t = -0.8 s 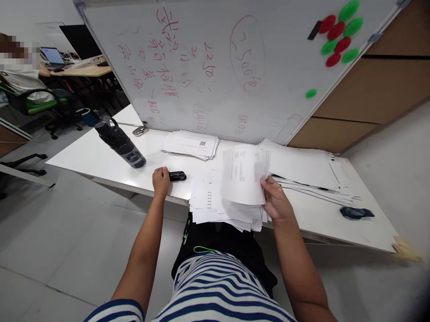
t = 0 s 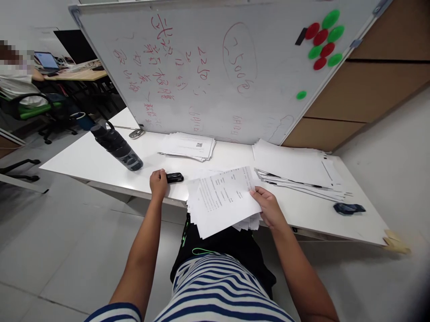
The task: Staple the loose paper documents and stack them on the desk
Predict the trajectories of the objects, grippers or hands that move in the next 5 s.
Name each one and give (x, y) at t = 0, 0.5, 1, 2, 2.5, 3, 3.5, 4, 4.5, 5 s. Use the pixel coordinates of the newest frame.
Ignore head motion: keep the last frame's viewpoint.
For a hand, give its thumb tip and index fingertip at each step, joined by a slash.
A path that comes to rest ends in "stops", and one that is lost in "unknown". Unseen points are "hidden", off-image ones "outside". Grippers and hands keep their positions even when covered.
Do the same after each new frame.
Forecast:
printed white paper document: (225, 200) (226, 192) stops
left hand: (162, 170)/(167, 174) (162, 170)/(166, 174) (162, 170)/(166, 174) (195, 154)/(194, 151) (202, 152)/(198, 150) (201, 151)/(198, 150) (197, 148)/(196, 147) (199, 152)/(196, 145) (201, 154)/(198, 150) (198, 145)/(194, 152)
right hand: (250, 190)/(246, 187) (259, 187)/(264, 184) (252, 190)/(257, 197) (261, 185)/(261, 185) stops

